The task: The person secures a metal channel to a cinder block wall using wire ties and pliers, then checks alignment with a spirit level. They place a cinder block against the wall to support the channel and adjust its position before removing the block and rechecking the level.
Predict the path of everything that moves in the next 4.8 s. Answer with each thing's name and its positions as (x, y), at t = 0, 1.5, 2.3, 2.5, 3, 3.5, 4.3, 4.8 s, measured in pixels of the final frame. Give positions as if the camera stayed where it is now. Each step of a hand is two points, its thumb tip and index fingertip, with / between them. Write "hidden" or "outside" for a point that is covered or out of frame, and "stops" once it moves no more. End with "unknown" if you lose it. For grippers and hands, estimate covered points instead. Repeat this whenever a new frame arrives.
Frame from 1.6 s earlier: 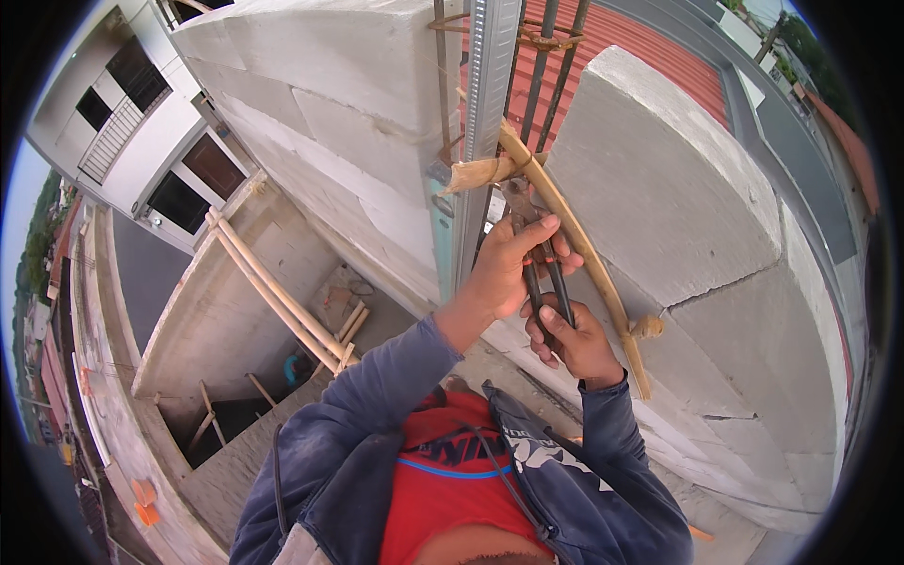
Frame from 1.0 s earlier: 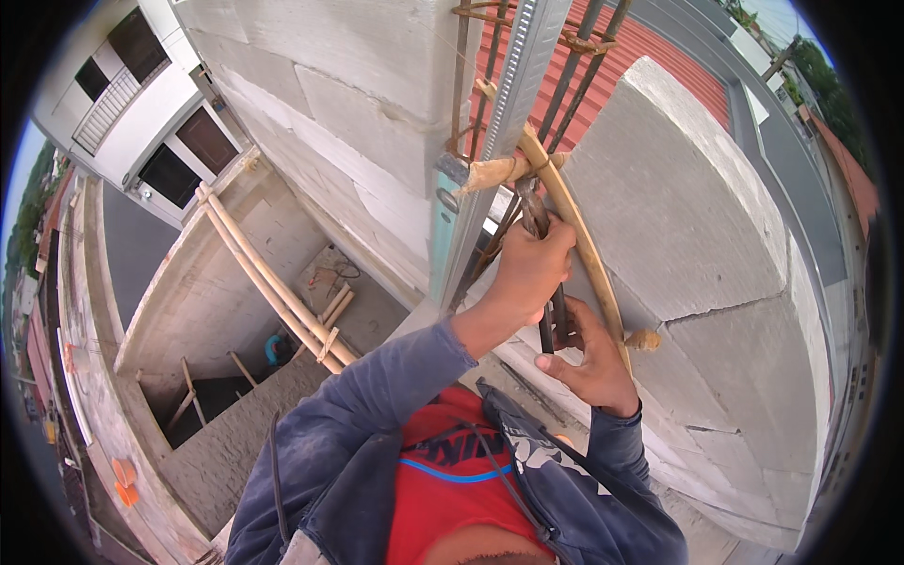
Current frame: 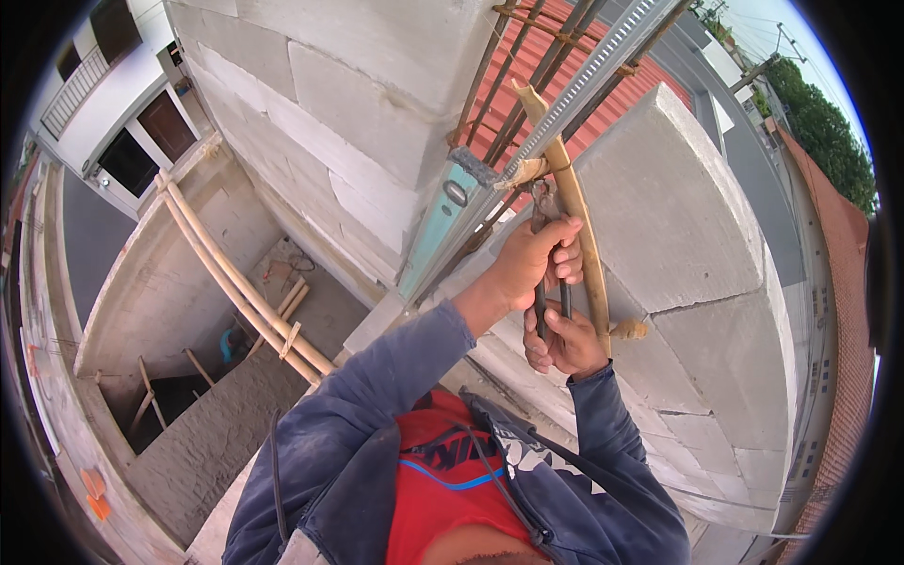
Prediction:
metal pincer pliers with black handles: (548, 247) (555, 237) (529, 246) (526, 247) (528, 245) (543, 316) (776, 276) (770, 277)
thin piece of tie wire: hidden hidden hidden hidden hidden (497, 295) (488, 319) (483, 335)
left hand: (575, 216)/(563, 240) (582, 227)/(576, 225) (517, 205)/(535, 207) (513, 207)/(529, 209) (509, 225)/(517, 233) (489, 292)/(498, 300) (429, 336)/(433, 343) (478, 292)/(490, 298)
right hand: (552, 309)/(530, 321) (527, 298)/(530, 308) (505, 299)/(530, 271) (514, 293)/(540, 278) (508, 287)/(508, 281) (503, 341)/(519, 304) (772, 295)/(789, 307) (706, 358)/(722, 345)

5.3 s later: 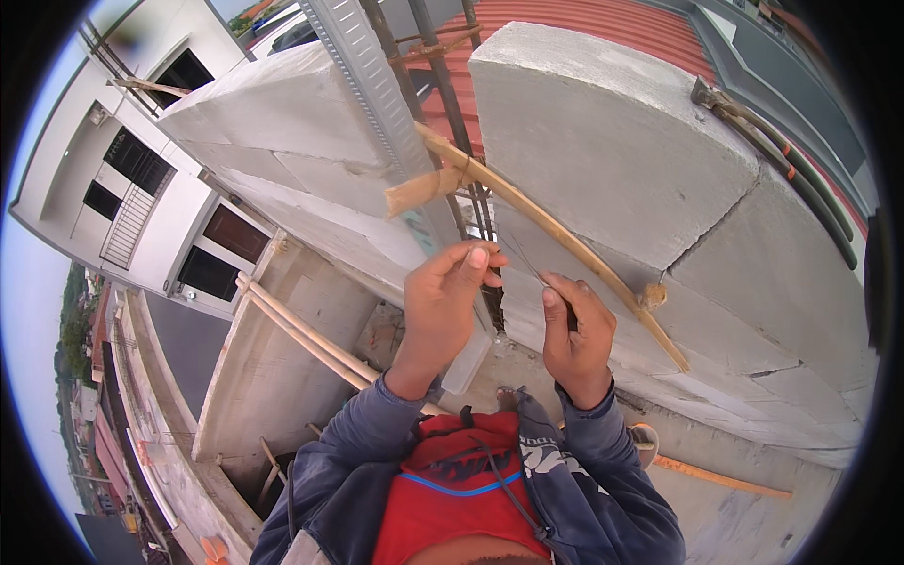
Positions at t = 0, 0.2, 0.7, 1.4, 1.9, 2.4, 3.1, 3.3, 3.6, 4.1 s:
thin piece of tie wire: (523, 266) (532, 199) (522, 196) (506, 193) (458, 255) (441, 218) (464, 245) (466, 264) (475, 269) (499, 224)
left hand: (476, 252)/(488, 253) (409, 241)/(418, 237) (388, 220)/(387, 209) (351, 263)/(350, 245) (375, 261)/(370, 239) (361, 193)/(331, 159) (347, 196)/(349, 183) (374, 234)/(373, 220) (393, 252)/(396, 244) (477, 285)/(483, 269)
right hand: (548, 292)/(544, 272) (557, 257)/(556, 220) (507, 206)/(506, 161) (502, 248)/(483, 236) (470, 280)/(463, 274) (454, 234)/(451, 222) (483, 267)/(478, 260) (483, 289)/(469, 286) (485, 302)/(481, 282) (531, 232)/(528, 192)

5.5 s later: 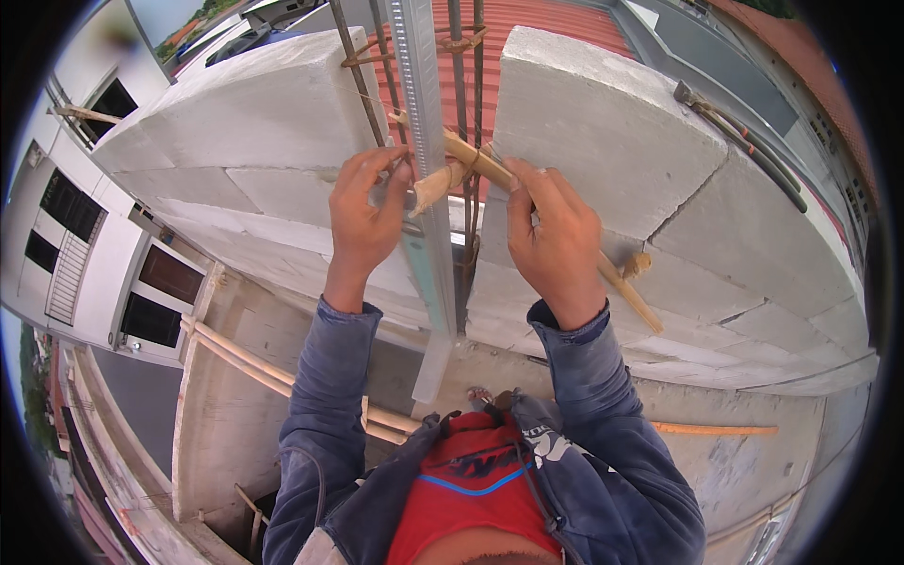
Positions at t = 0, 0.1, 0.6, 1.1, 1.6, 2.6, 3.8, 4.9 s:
thin piece of tie wire: (459, 158) (465, 158) (467, 161) (470, 163) (473, 166) (443, 188) (465, 195) (478, 174)
left hand: (404, 170)/(403, 147) (405, 165)/(405, 144) (410, 159)/(418, 135) (429, 158)/(441, 146) (455, 171)/(460, 159) (412, 191)/(437, 158) (456, 239)/(474, 228) (462, 236)/(485, 245)
right hand: (522, 191)/(511, 164) (516, 188)/(505, 161) (486, 172)/(490, 162) (477, 158)/(485, 152) (495, 184)/(498, 170) (446, 210)/(442, 204) (474, 208)/(470, 200) (492, 140)/(492, 139)

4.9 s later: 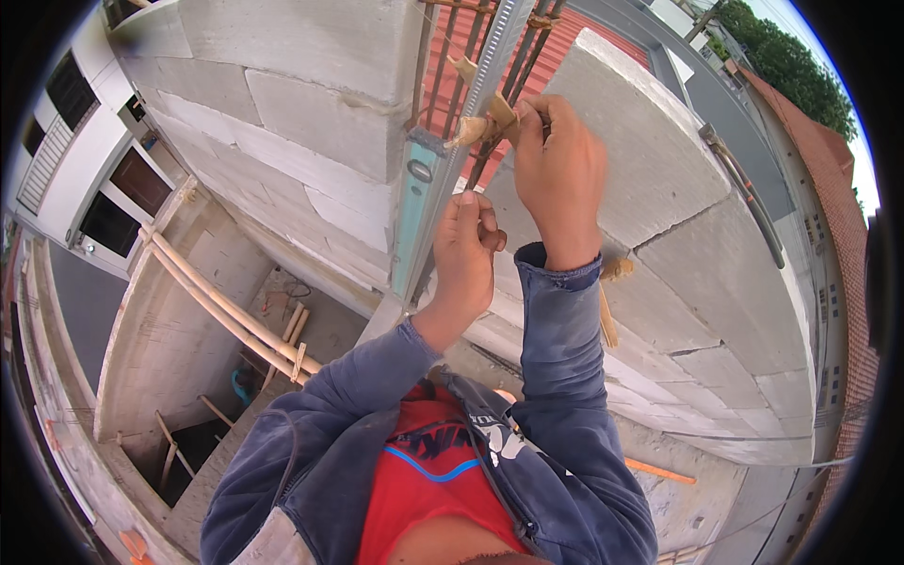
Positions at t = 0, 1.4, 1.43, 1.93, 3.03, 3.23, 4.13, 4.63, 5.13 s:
left hand: (466, 192)/(485, 206) (527, 130)/(558, 137) (527, 131)/(558, 137) (533, 156)/(561, 146) (538, 150)/(549, 147) (543, 153)/(552, 149) (504, 136)/(514, 141) (493, 170)/(515, 172) (372, 329)/(389, 319)
right hand: (529, 111)/(528, 111) (549, 147)/(534, 128) (550, 145)/(538, 129) (541, 140)/(535, 135) (552, 146)/(549, 129) (548, 133)/(545, 135) (536, 151)/(541, 139) (527, 140)/(540, 145) (539, 121)/(520, 120)

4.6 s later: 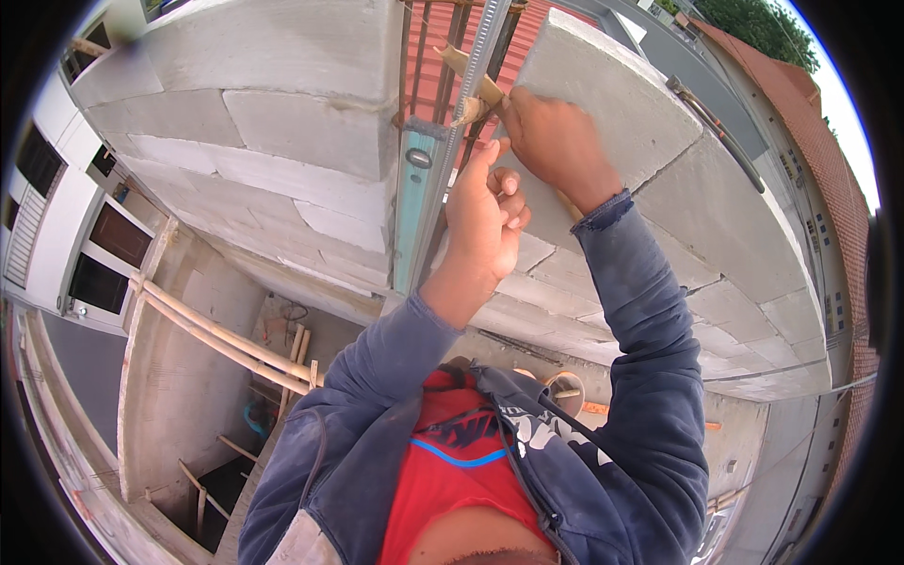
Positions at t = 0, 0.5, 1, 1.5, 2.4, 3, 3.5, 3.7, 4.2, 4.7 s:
metal pincer pliers with black handles: (716, 127) (716, 127) (716, 127) (716, 127) (716, 127) (716, 127) (711, 118) (722, 132) (603, 147) (593, 130)
thin piece of tie wire: hidden (495, 106) (511, 100) (519, 97) (513, 97) (506, 107) stops
left hand: (490, 144)/(509, 144) (393, 320)/(407, 309) (277, 399)/(282, 395) (321, 461)/(325, 463) (351, 480)/(341, 478) (316, 448)/(314, 447) (420, 307)/(423, 301) (510, 237)/(518, 233) (587, 148)/(603, 136) (585, 123)/(613, 128)
right hand: (513, 114)/(525, 117) (522, 96)/(503, 97) (538, 109)/(536, 98) (543, 90)/(545, 102) (552, 109)/(550, 96) (561, 113)/(563, 92) (724, 141)/(741, 146) (729, 163)/(748, 167) (648, 181)/(655, 154) (644, 178)/(649, 165)

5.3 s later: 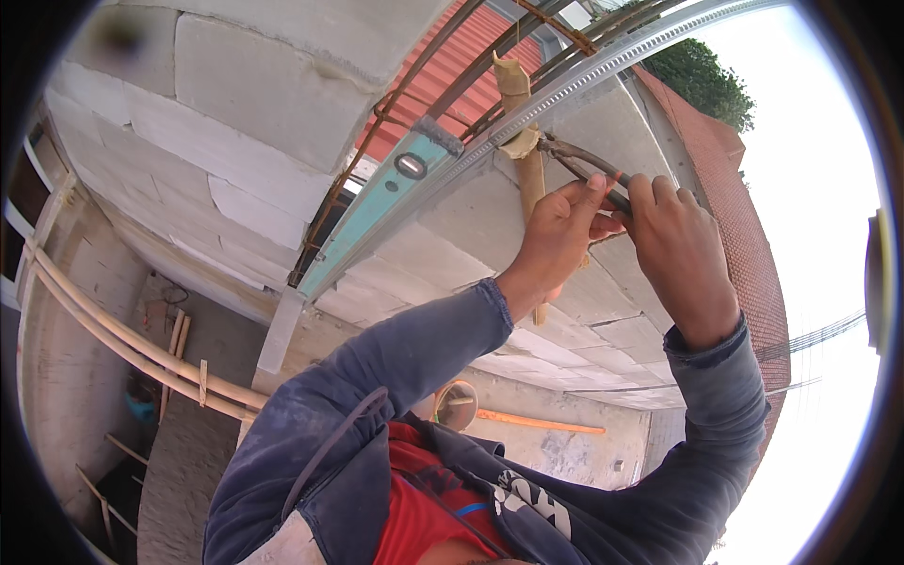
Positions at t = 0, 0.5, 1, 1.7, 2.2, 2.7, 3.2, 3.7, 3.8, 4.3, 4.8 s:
metal pincer pliers with black handles: (593, 175) (606, 196) (607, 173) (587, 196) (577, 200) (597, 204) (582, 201) (581, 204) (591, 201) (593, 197) (575, 202)
left hand: (598, 177)/(617, 186) (611, 156)/(633, 176) (619, 150)/(628, 171) (598, 166)/(603, 192) (603, 202)/(603, 205) (603, 156)/(607, 193) (600, 186)/(608, 195) (599, 176)/(600, 205) (607, 171)/(616, 198) (614, 183)/(617, 188) (592, 185)/(598, 202)
right hand: (642, 216)/(645, 203) (640, 257)/(632, 204) (658, 212)/(664, 213) (609, 253)/(615, 220) (595, 243)/(589, 240) (624, 261)/(636, 219) (605, 238)/(609, 243) (601, 257)/(613, 234) (618, 252)/(633, 227) (617, 239)/(620, 236) (579, 245)/(588, 238)

